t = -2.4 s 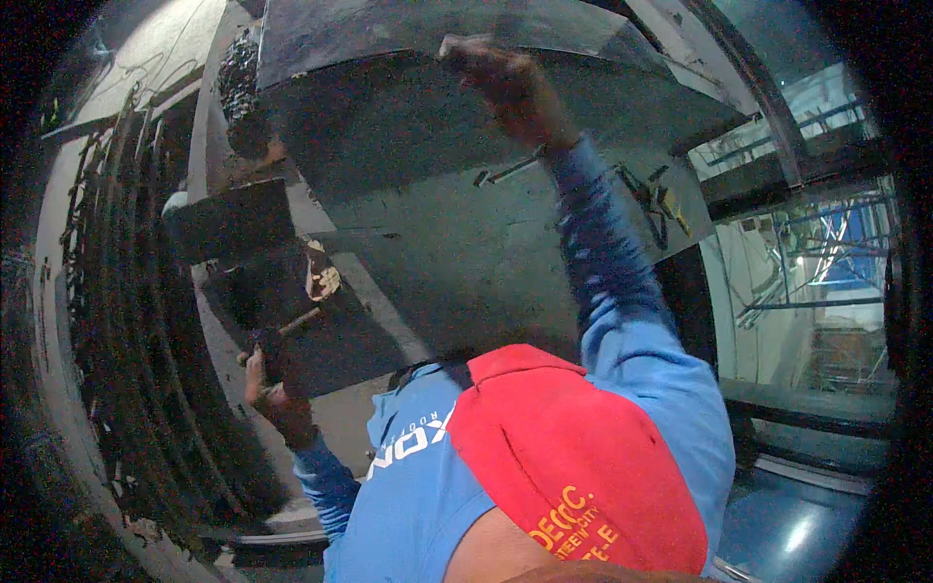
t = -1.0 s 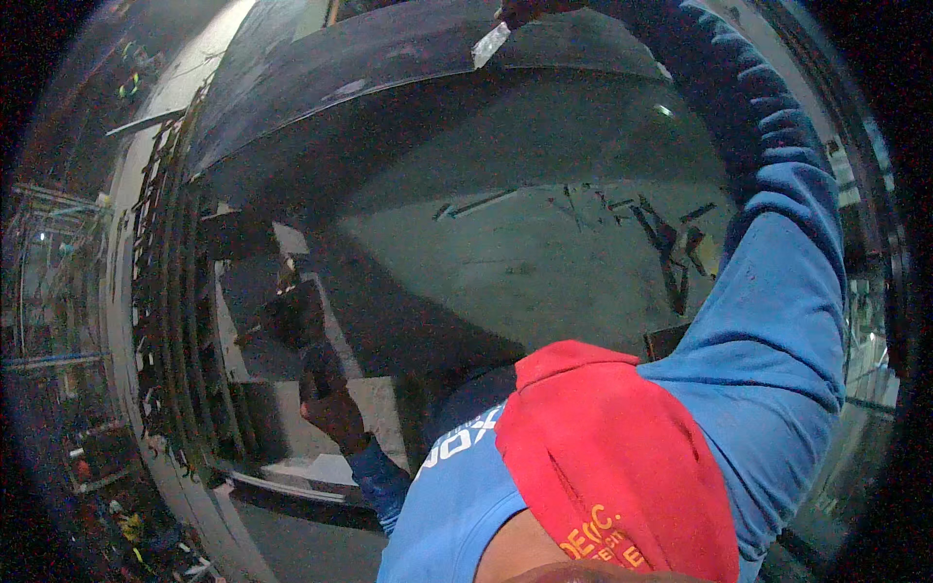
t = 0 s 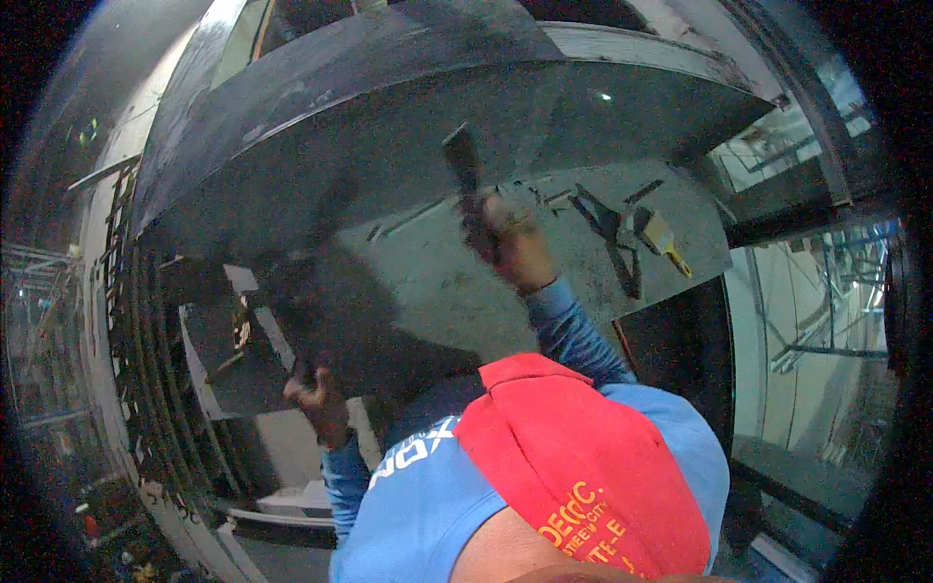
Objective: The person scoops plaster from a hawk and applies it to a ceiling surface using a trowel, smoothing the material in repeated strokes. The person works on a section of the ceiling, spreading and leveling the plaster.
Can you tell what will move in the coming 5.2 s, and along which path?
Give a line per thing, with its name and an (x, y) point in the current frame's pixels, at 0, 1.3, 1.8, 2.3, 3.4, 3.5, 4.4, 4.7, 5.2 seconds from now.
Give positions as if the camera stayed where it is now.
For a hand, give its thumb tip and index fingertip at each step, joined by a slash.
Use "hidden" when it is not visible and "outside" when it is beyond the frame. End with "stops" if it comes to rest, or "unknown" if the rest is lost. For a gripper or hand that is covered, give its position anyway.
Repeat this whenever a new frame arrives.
narrow putty knife with dark handle: (466, 169) (273, 177) (195, 237) (216, 204) (334, 158) (341, 158) (430, 120) (468, 112) (542, 105)
wide scraper loaded with dark plaster: (303, 354) (189, 396) (182, 380) (195, 404) (186, 381) (186, 380) (214, 349) (219, 350) (224, 337)
left hand: (321, 357)/(321, 353) (196, 418)/(207, 408) (187, 401)/(194, 392) (197, 425)/(202, 414) (188, 403)/(201, 408) (187, 402)/(200, 407) (220, 367)/(227, 366) (223, 367)/(232, 366) (231, 367)/(228, 355)
right hand: (474, 216)/(472, 193) (271, 220)/(289, 193) (204, 263)/(213, 243) (220, 228)/(236, 213) (329, 188)/(345, 185) (338, 189)/(354, 186) (432, 141)/(443, 140) (470, 134)/(481, 134) (541, 123)/(550, 128)

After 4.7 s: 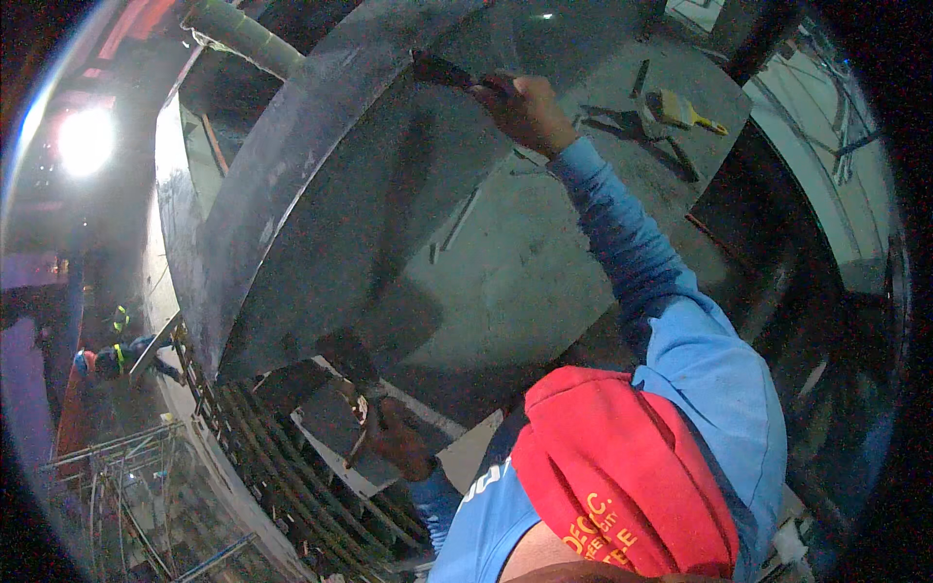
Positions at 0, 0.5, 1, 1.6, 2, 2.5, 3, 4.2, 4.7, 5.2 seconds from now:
narrow putty knife with dark handle: (461, 79) (510, 40) (539, 108) (513, 351) (346, 367) (307, 415) (378, 343) (282, 305) (297, 316) (285, 302)
wide scraper loaded with dark plaster: (369, 389) (370, 374) (398, 360) (427, 339) (336, 410) (323, 442) (330, 442) (346, 451) stops
left hand: (381, 400)/(386, 397) (390, 394)/(381, 387) (419, 376)/(417, 376) (429, 375)/(448, 363) (355, 433)/(343, 425) (334, 461)/(318, 449) (344, 461)/(323, 456) (359, 471)/(346, 463) stops
right hand: (475, 93)/(482, 89) (521, 53)/(529, 53) (547, 118)/(548, 130) (509, 332)/(498, 334) (372, 375)/(343, 363) (325, 402)/(293, 418) (398, 343)/(383, 339) (301, 325)/(291, 302) (312, 330)/(300, 311) (310, 324)/(291, 310)

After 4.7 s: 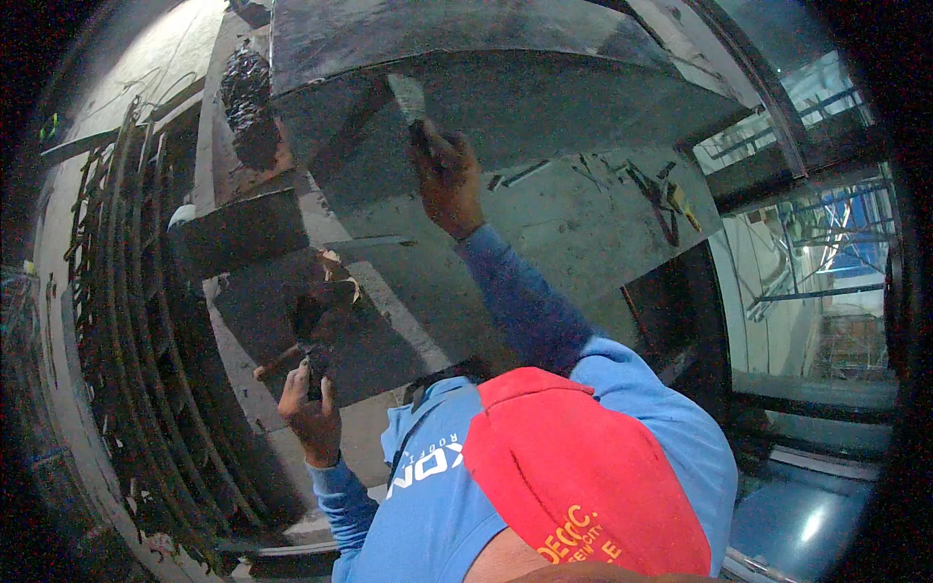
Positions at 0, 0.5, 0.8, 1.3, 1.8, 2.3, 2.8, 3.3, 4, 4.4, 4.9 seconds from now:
narrow putty knife with dark handle: (417, 121) (407, 101) (390, 118) (442, 99) (400, 104) (472, 14) (471, 21) outside (448, 83) (438, 85) (429, 94)
wide scraper loaded with dark plaster: (315, 340) (316, 344) (315, 345) (322, 340) (328, 329) (333, 322) (348, 310) (345, 309) (336, 320) (328, 332) (330, 334)
left hand: (321, 378)/(308, 358) (322, 378)/(309, 360) (322, 379)/(307, 365) (331, 372)/(319, 356) (333, 362)/(321, 346) (335, 356)/(320, 341) (356, 339)/(342, 325) (355, 338)/(341, 326) (340, 355)/(330, 336) (334, 363)/(326, 355) (334, 364)/(325, 357)
right hand: (420, 145)/(426, 119) (402, 144)/(408, 113) (391, 145)/(387, 117) (440, 138)/(446, 114) (397, 138)/(406, 110) (499, 18)/(473, 2) (493, 10)/(483, 19) outside (438, 110)/(449, 96) (426, 121)/(439, 99) (419, 126)/(440, 100)

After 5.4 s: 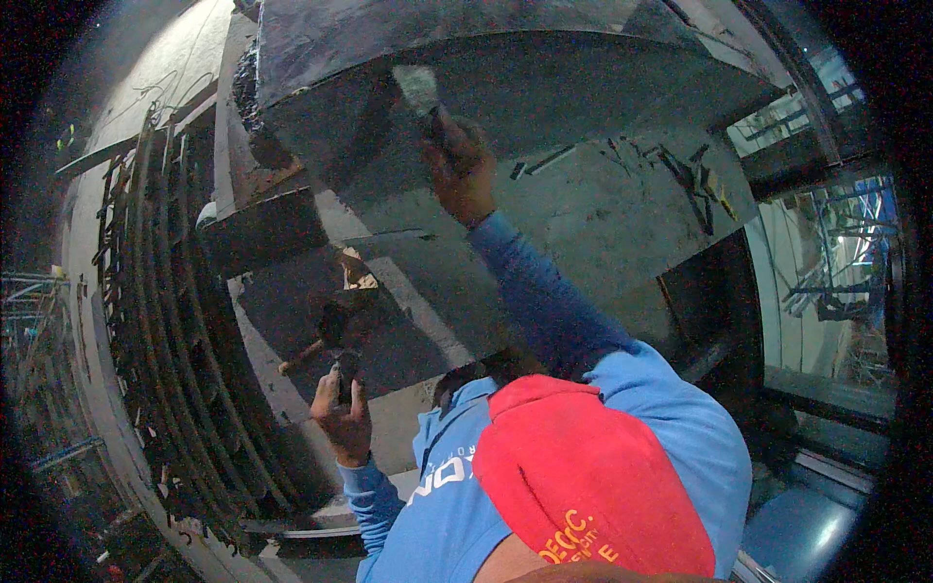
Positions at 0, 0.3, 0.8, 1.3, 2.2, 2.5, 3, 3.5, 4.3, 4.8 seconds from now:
narrow putty knife with dark handle: (427, 111) (439, 97) (406, 89) (413, 124) (399, 229) (396, 231) (483, 98) (436, 96) (405, 102) (380, 116)
wide scraper loaded with dark plaster: (347, 350) (347, 348) (350, 339) (343, 331) (314, 303) (332, 290) (302, 331) (323, 351) stops
left hand: (351, 379)/(341, 369) (352, 378)/(340, 366) (355, 370)/(342, 356) (351, 364)/(338, 349) (318, 344)/(300, 325) (334, 332)/(317, 310) (320, 354)/(301, 342) (334, 378)/(324, 370) stops
right hand: (427, 136)/(430, 105) (448, 122)/(452, 92) (417, 123)/(414, 90) (421, 154)/(417, 127) (438, 237)/(426, 215) (424, 239)/(402, 219) (494, 123)/(485, 106) (436, 123)/(445, 99) (403, 134)/(416, 108) (378, 143)/(392, 112)

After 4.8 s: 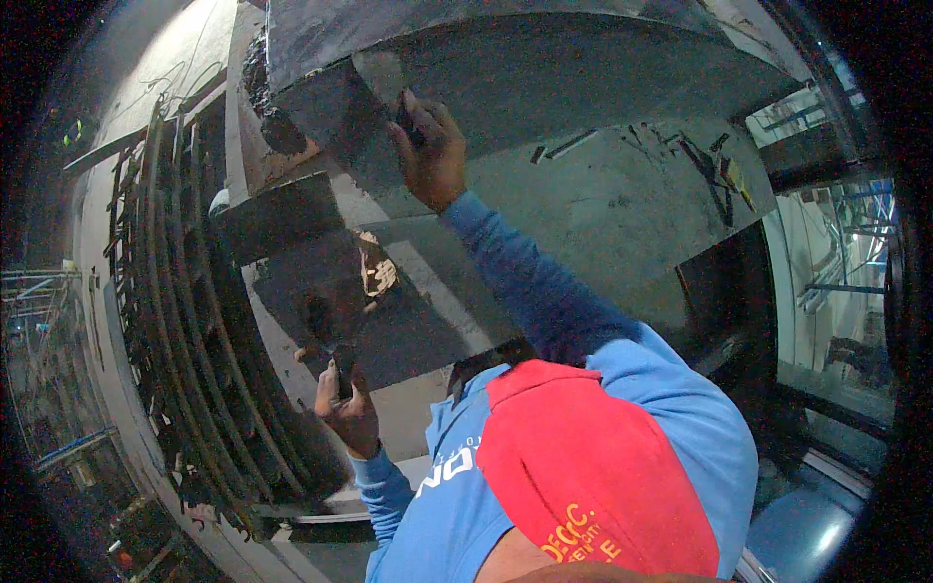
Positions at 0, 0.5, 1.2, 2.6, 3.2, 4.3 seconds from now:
narrow putty knife with dark handle: (394, 99) (410, 133) (427, 227) (405, 78) (433, 83) (450, 155)
wide scraper loaded with dark plaster: (340, 343) (328, 326) (341, 283) (332, 338) (334, 338) (350, 292)
left hand: (349, 368)/(338, 361) (344, 356)/(330, 343) (347, 321)/(327, 304) (341, 359)/(335, 355) (348, 361)/(339, 352) (361, 328)/(343, 314)
right hand: (392, 126)/(406, 94) (411, 160)/(408, 131) (452, 234)/(434, 218) (422, 105)/(422, 77) (444, 111)/(443, 88) (480, 169)/(471, 152)

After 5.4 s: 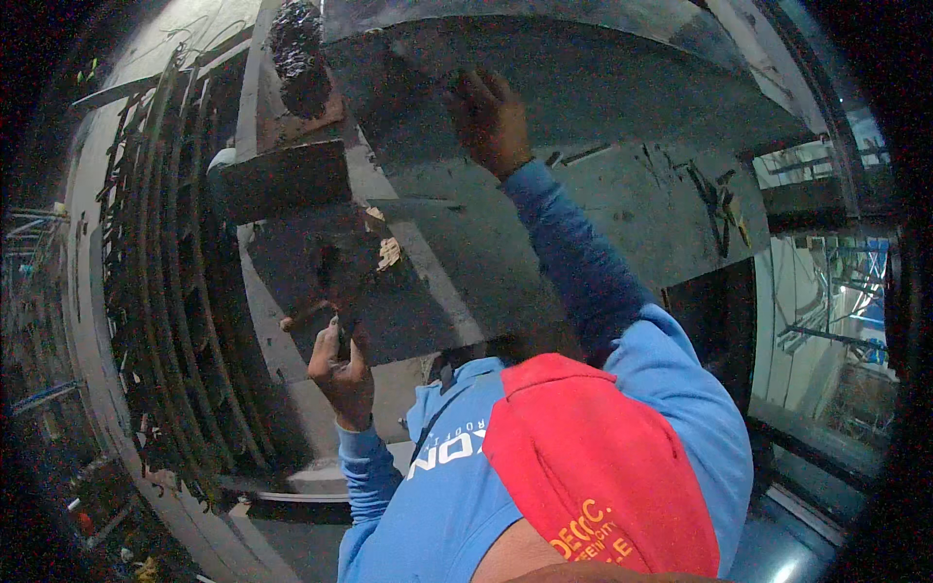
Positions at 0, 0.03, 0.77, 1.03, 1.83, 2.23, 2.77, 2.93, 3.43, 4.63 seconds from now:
narrow putty knife with dark handle: (443, 76) (442, 77) outside outside outside (520, 104) (475, 60) (447, 68) (526, 54) (479, 85)
wide scraper loaded with dark plaster: (345, 299) (345, 299) (362, 295) (372, 296) (421, 288) (409, 288) (343, 331) (333, 320) (339, 321) (347, 308)
left hand: (353, 328)/(344, 319) (353, 329)/(343, 320) (371, 321)/(361, 312) (382, 322)/(371, 314) (439, 318)/(420, 313) (428, 317)/(410, 310) (362, 353)/(347, 344) (348, 348)/(333, 339) (350, 345)/(339, 340) (353, 336)/(346, 330)
right hand: (456, 97)/(457, 78) (451, 101)/(451, 84) outside outside outside (536, 120)/(520, 132) (462, 84)/(454, 97) (432, 91)/(427, 104) (508, 80)/(503, 83) (475, 94)/(477, 96)

